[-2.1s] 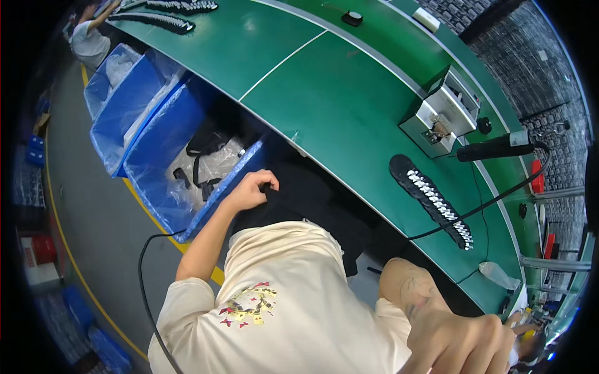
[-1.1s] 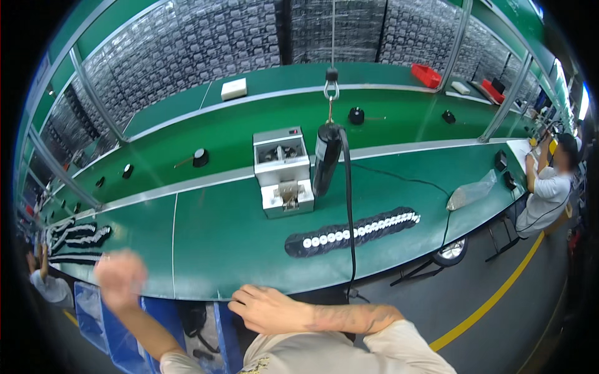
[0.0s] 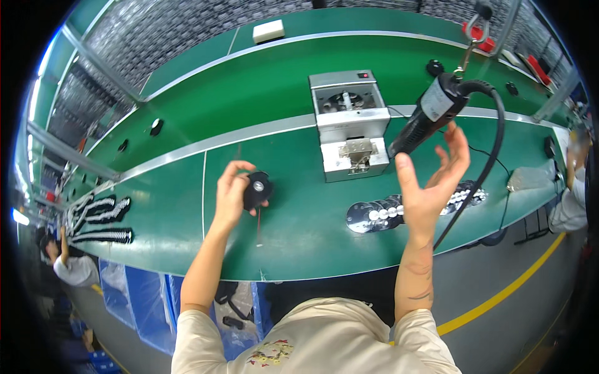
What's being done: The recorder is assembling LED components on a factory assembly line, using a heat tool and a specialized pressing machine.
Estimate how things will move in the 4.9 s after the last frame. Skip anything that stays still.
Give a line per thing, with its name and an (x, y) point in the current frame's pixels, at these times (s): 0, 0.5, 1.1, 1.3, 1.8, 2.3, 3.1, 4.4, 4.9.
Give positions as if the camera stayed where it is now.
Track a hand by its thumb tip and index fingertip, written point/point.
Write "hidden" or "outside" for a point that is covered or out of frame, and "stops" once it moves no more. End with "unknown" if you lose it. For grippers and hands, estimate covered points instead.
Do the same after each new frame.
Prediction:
black electric screwdriver: (429, 114) (441, 115) (437, 123) (436, 124) (446, 143) (396, 99) (374, 160) (385, 100) (380, 178)
black housing with red wire: (256, 189) (282, 206) (347, 216) (351, 217) (355, 215) (344, 214) stops
left hand: (246, 179)/(254, 166) (280, 224)/(277, 214) (351, 239)/(358, 227) (353, 239)/(364, 227) (356, 234)/(363, 227) (348, 234)/(347, 228) (349, 233)/(354, 229) stops
right hand: (400, 155)/(455, 128) (415, 118)/(420, 102) (422, 126)/(423, 109) (421, 126)/(422, 109) (453, 140)/(449, 83) (388, 86)/(382, 57) (380, 165)/(384, 120) (373, 98)/(378, 70) (385, 185)/(392, 142)

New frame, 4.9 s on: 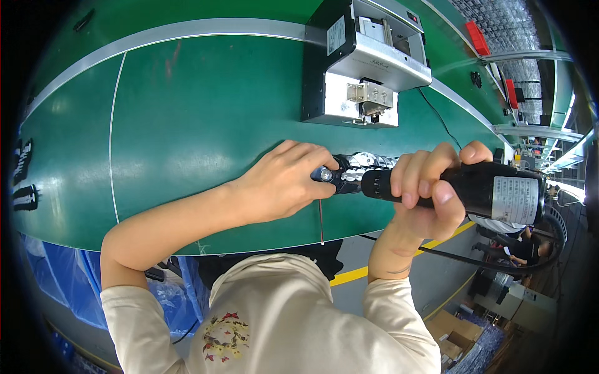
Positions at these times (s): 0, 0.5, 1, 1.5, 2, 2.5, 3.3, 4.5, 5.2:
black electric screwdriver: (458, 190) (438, 219) (465, 201) (491, 180) (485, 176) (490, 177) (499, 160) (451, 176) (481, 91)
black housing with red wire: (323, 174) (324, 176) (318, 175) outside outside stops
black housing with red wire: outside outside outside outside outside (281, 93) (338, 176) (327, 172) (326, 171)
glossy black disc with white hub: (339, 174) (338, 175) (332, 169) outside hidden hidden hidden hidden hidden
left hand: (320, 196)/(325, 192) (309, 199)/(327, 194) (312, 197)/(329, 188) (159, 14)/outside outside (209, 95)/(219, 82) (316, 195)/(336, 190) (321, 196)/(329, 191) (318, 194)/(331, 189)
right hand: (443, 189)/(467, 140) (400, 210)/(437, 179) (449, 211)/(482, 160) (479, 178)/(504, 125) (476, 174)/(490, 133) (471, 172)/(494, 119) (482, 152)/(501, 99) (392, 165)/(429, 134) (452, 73)/(473, 46)

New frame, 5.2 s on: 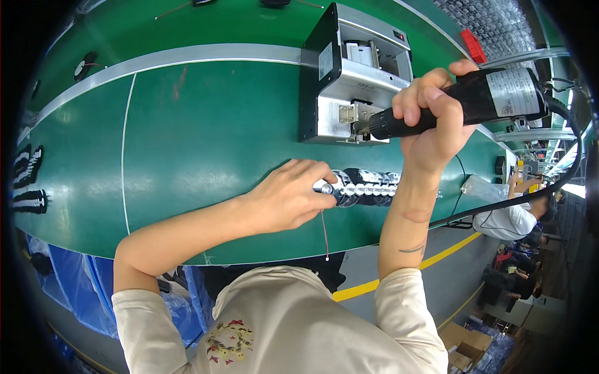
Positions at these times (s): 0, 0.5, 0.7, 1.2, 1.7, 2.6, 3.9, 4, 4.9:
black electric screwdriver: (462, 101) (439, 199) (432, 213) (441, 209) (482, 186) (478, 184) (482, 184) stops
black housing with red wire: (323, 187) (324, 186) (325, 185) (322, 187) (206, 22) (350, 22) stops
black housing with red wire: (203, 2) (203, 2) (203, 2) (203, 2) (203, 2) (240, 50) (325, 198) (325, 197) (337, 189)
glossy black disc with white hub: (337, 187) (339, 187) (338, 185) (337, 185) (208, 27) hidden hidden hidden hidden
glossy black disc with white hub: hidden hidden hidden hidden (316, 193) (316, 193) (327, 192) (327, 193) (348, 190)
left hand: (317, 209)/(328, 204) (317, 209)/(329, 203) (317, 209)/(329, 204) (311, 211)/(330, 201) (192, 42)/(208, 16) (210, 79)/(235, 36) (302, 217)/(321, 203) (302, 217)/(322, 204) (324, 210)/(338, 199)
right hand: (432, 88)/(454, 58) (408, 197)/(442, 157) (389, 208)/(428, 179) (388, 213)/(426, 164) (465, 183)/(496, 137) (454, 177)/(478, 134) (441, 179)/(472, 130) stops

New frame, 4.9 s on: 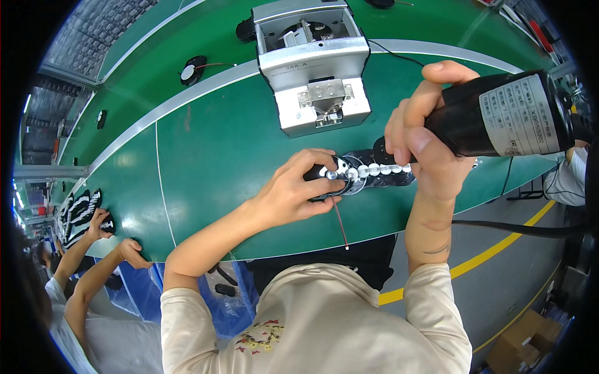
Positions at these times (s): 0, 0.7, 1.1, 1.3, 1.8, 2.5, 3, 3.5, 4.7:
black electric screwdriver: (477, 120) (467, 125) (462, 123) (457, 123) (470, 122) (475, 120) (470, 118) (466, 119) (455, 113)
black housing with red wire: (193, 70) (193, 70) (193, 70) (221, 57) (190, 132) stops
left hand: (333, 200)/(339, 186) (332, 207)/(343, 190) (213, 90)/(204, 78) (238, 64)/(230, 48) (192, 136)/(187, 111) (326, 205)/(336, 192) (328, 203)/(345, 187) (329, 203)/(345, 188) (341, 202)/(346, 195)
right hand: (405, 130)/(424, 56) (411, 134)/(429, 50) (414, 129)/(429, 53) (417, 126)/(429, 51) (412, 132)/(425, 53) (408, 131)/(423, 56) (414, 132)/(423, 54) (416, 134)/(422, 53) (411, 127)/(413, 44)

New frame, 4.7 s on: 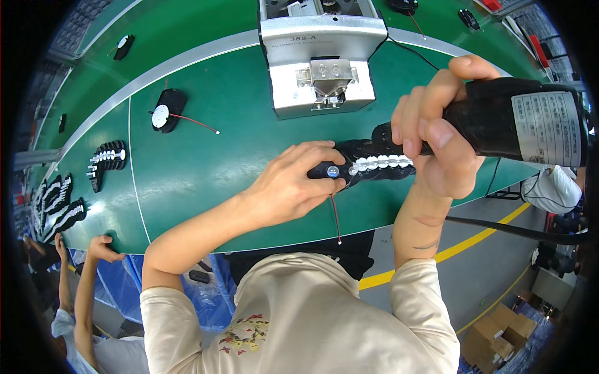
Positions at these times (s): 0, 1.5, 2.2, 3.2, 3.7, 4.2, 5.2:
black electric screwdriver: (487, 122) (439, 41) (439, 153) (444, 52) (439, 191) (438, 193) (512, 152)
black housing with red wire: (328, 171) (332, 169) (335, 169) (336, 169) (338, 169) (338, 169) (189, 13)
black housing with red wire: (124, 47) (124, 47) hidden hidden hidden hidden outside
glossy black disc with white hub: (344, 168) (349, 165) (354, 165) (353, 166) (355, 166) (355, 164) (199, 8)
left hand: (331, 192)/(336, 185) (334, 191)/(344, 183) (332, 192)/(346, 184) (330, 192)/(343, 183) (331, 191)/(344, 182) (327, 194)/(343, 182) (256, 0)/outside
right hand: (437, 125)/(453, 39) (399, 37)/outside (374, 150)/(416, 104) (387, 57)/outside (384, 183)/(435, 141) (374, 190)/(415, 137) (473, 152)/(511, 108)

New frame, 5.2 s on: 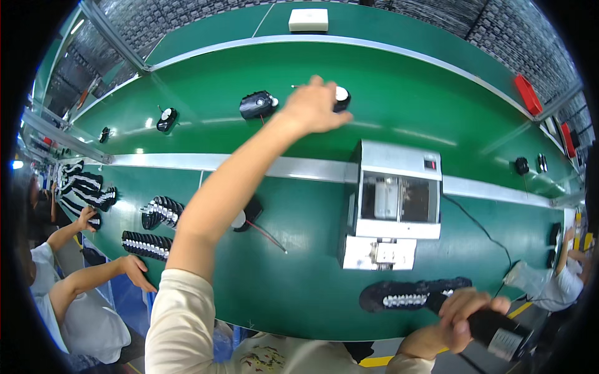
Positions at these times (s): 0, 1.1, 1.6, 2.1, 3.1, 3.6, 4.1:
black electric screwdriver: (482, 325) (488, 314) (483, 323) (479, 327) (444, 299) (423, 319) (413, 328)
black housing with red wire: (337, 98) (309, 308) (368, 301) (372, 295) (362, 293) stops
left hand: (336, 114)/(327, 94) (294, 305)/(300, 298) (362, 314)/(372, 309) (366, 310)/(374, 306) (351, 307)/(362, 305) stops
right hand: (457, 322)/(497, 295) (449, 320)/(482, 275) (452, 320)/(492, 273) (459, 327)/(506, 278) (436, 297)/(470, 254) (406, 319)/(451, 290) (375, 315)/(408, 305)

